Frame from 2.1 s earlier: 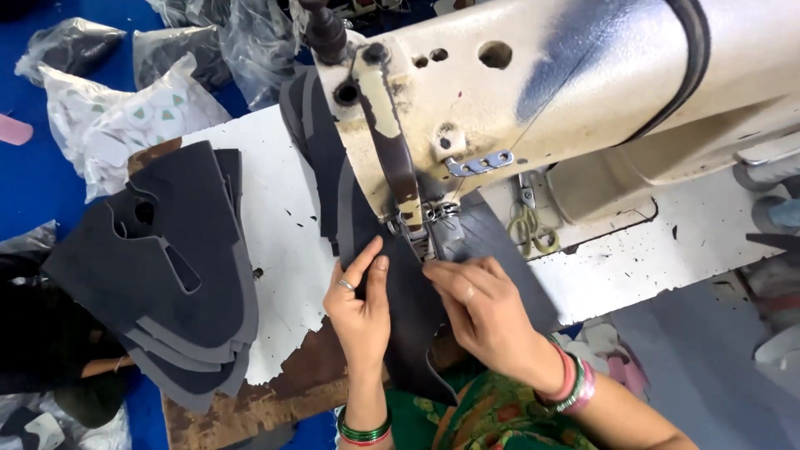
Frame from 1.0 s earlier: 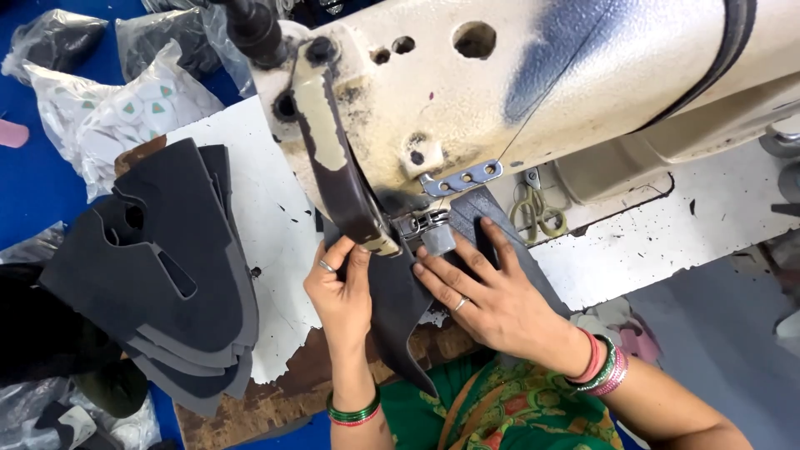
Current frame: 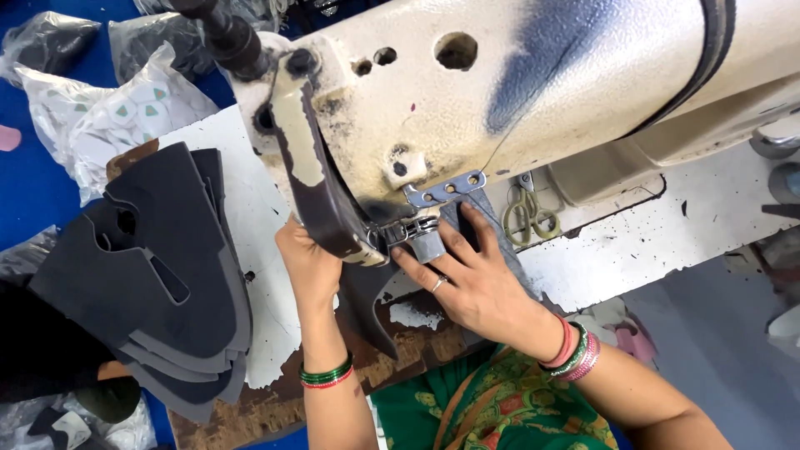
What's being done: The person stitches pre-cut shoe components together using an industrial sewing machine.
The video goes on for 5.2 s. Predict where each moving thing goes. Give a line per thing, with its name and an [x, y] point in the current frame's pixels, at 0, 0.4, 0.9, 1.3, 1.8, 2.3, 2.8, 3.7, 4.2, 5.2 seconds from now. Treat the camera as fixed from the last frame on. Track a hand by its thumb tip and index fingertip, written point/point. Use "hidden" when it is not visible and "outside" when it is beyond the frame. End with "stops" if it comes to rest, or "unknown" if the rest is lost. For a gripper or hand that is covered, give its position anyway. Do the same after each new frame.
dark grey shoe upper piece: [400, 250] [396, 248] [388, 245] [352, 218] [352, 218] [352, 218] [352, 218] [352, 218] [352, 218] hidden
dark grey shoe upper piece: [148, 254] [148, 254] [148, 254] [148, 254] [136, 261] [66, 295] [351, 429] [534, 304] [413, 282] [421, 261]
left hand: [342, 212]/[340, 209] [330, 205]/[324, 206] [312, 189]/[310, 179] [134, 270]/[108, 280] [141, 281]/[96, 319] [115, 310]/[55, 310] [303, 437]/[262, 393] [461, 309]/[453, 291] [373, 271]/[357, 261] [371, 255]/[350, 244]
right hand: [434, 281]/[396, 252] [432, 270]/[401, 247] [435, 269]/[426, 251] [522, 287]/[517, 270] [476, 301]/[469, 282] [472, 319]/[461, 302] [448, 442]/[438, 334] [588, 337]/[661, 270] [479, 254]/[473, 217] [478, 269]/[475, 222]

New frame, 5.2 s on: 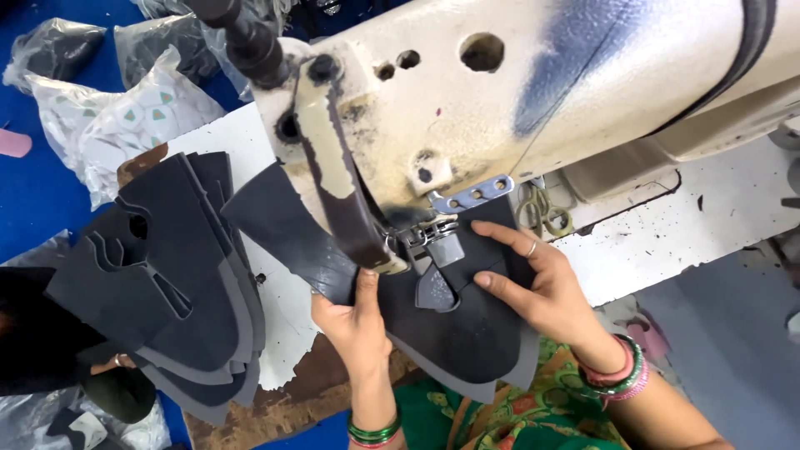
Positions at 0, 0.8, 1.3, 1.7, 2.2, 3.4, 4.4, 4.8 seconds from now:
dark grey shoe upper piece: [419, 281] [435, 274] [430, 250] [436, 249] [436, 249] [415, 271] [423, 259] [421, 252]
scissors with olive-yellow handles: [541, 209] [546, 188] [597, 216] [540, 247] [546, 234] [559, 216] stops
left hand: [370, 267]/[348, 256] [311, 244]/[314, 230] [311, 221]/[306, 206] [316, 248]/[305, 231] [303, 208]/[283, 194] [400, 284]/[367, 258] [391, 263]/[372, 248] [383, 254]/[371, 248]
right hand: [480, 282]/[475, 233] [543, 212]/[555, 182] [608, 228]/[565, 211] [503, 252]/[497, 255] [534, 254]/[514, 221] [472, 284]/[460, 247] [461, 268]/[453, 223] [456, 254]/[450, 214]

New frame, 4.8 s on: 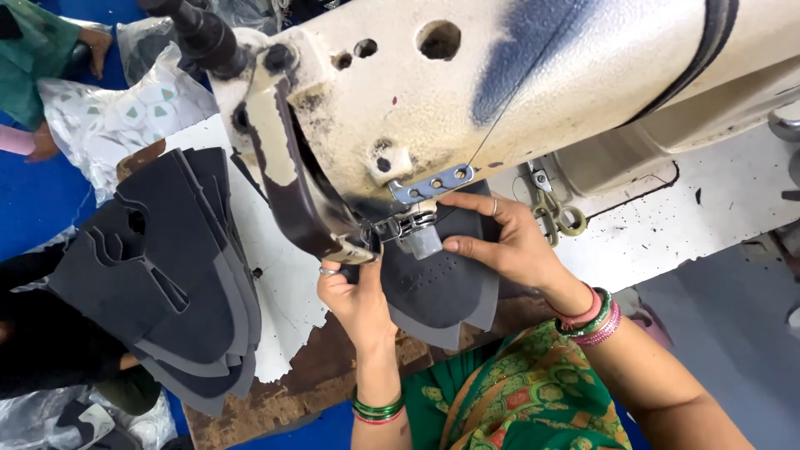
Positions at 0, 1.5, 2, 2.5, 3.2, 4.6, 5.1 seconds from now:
dark grey shoe upper piece: [412, 244] [426, 229] [412, 232] [428, 231] [429, 246] [396, 258] [395, 244]
left hand: [376, 246]/[363, 241] [343, 185]/[349, 182] [364, 304]/[351, 271] [410, 248]/[351, 223] [388, 244]/[365, 219] [360, 242]/[349, 221] [350, 223]/[341, 204]
right hand: [449, 246]/[443, 206] [427, 288]/[437, 240] [439, 223]/[430, 198] [464, 237]/[463, 229] [454, 247]/[451, 237] [443, 293]/[410, 265] [446, 285]/[400, 250]

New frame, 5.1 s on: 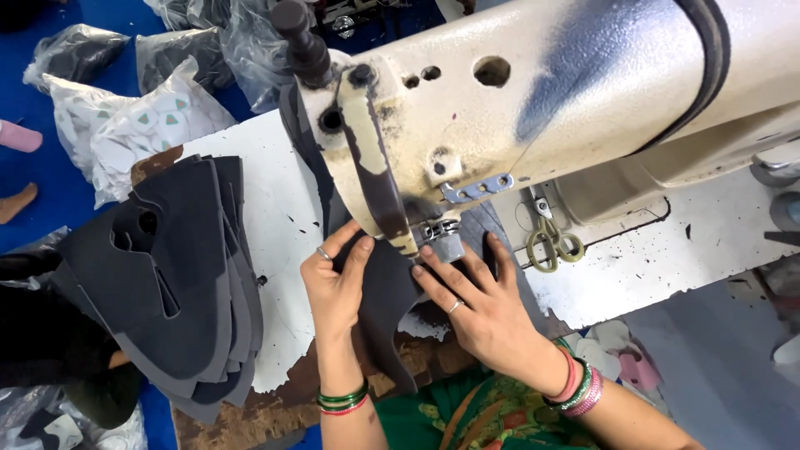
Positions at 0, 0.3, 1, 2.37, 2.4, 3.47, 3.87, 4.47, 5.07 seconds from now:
dark grey shoe upper piece: [412, 262] [411, 249] [355, 243] [387, 220] [387, 220] [387, 220] hidden hidden hidden
dark grey shoe upper piece: [150, 273] [150, 273] [150, 273] outside outside [439, 289] [436, 289] [439, 279] [431, 273]
scissors with olive-yellow handles: [548, 231] [548, 231] [548, 231] [548, 231] [548, 231] [548, 231] [548, 231] [548, 231] [564, 215]
left hand: [367, 240]/[359, 222] [356, 223]/[356, 208] [338, 203]/[327, 180] outside outside/[371, 447] [391, 280]/[369, 267] [387, 273]/[369, 259] [381, 272]/[364, 259] [333, 197]/[332, 188]
right hand: [458, 304]/[418, 268] [454, 291]/[412, 255] [452, 283]/[441, 266] outside/[430, 429] [479, 432]/[463, 406] [480, 290]/[486, 227] [473, 294]/[487, 228] [483, 290]/[490, 235] [552, 229]/[567, 212]

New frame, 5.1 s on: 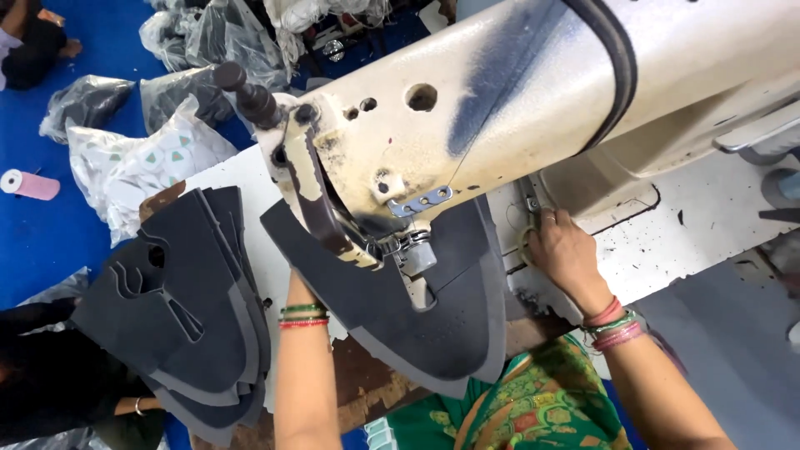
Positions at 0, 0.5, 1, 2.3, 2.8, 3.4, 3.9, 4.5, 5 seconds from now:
dark grey shoe upper piece: hidden hidden [322, 58] hidden hidden hidden hidden [292, 169] [292, 169]
scissors with olive-yellow handles: [534, 222] [514, 265] [491, 258] [527, 258] stops
left hand: [315, 221]/[315, 212] [318, 168]/[312, 155] [311, 147]/[298, 126] [393, 306]/[367, 284] [379, 286]/[367, 281] [366, 274]/[335, 252] [338, 254]/[334, 238] [269, 292]/[236, 276] [431, 288]/[375, 272]
right hand: [533, 233]/[546, 214] [524, 261]/[500, 269] [496, 279]/[481, 253] [451, 298]/[445, 260] [440, 277]/[437, 244] [434, 261]/[432, 253] [438, 311]/[441, 259] [458, 256]/[452, 234] [450, 269]/[416, 263]

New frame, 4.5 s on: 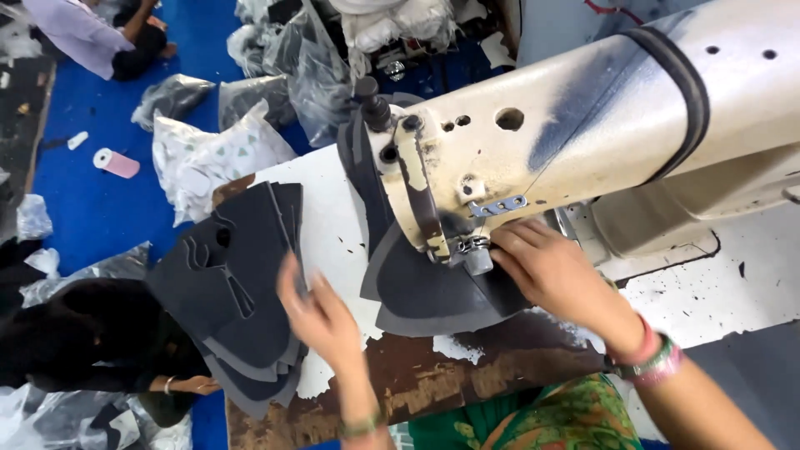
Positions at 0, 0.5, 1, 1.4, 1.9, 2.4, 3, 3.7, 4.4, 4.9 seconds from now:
dark grey shoe upper piece: [462, 275] [446, 273] [456, 281] [460, 283] [463, 294] [445, 304] [449, 313] [442, 293] [423, 283] [397, 284]
left hand: [317, 276]/[290, 258] [467, 290]/[415, 270] [456, 295]/[405, 270] [441, 294]/[417, 276] [409, 295]/[406, 287] [413, 301]/[364, 256] [408, 296]/[404, 281] [388, 273]/[393, 277] [384, 241]/[385, 245] [333, 247]/[323, 224]
right hand: [497, 259]/[493, 238] [489, 270]/[457, 261] [492, 277]/[484, 270] [487, 283]/[497, 278] [460, 305]/[439, 272] [449, 303]/[442, 273] [484, 332]/[454, 304] [481, 335]/[445, 295] [465, 300]/[451, 276] [504, 315]/[500, 284]

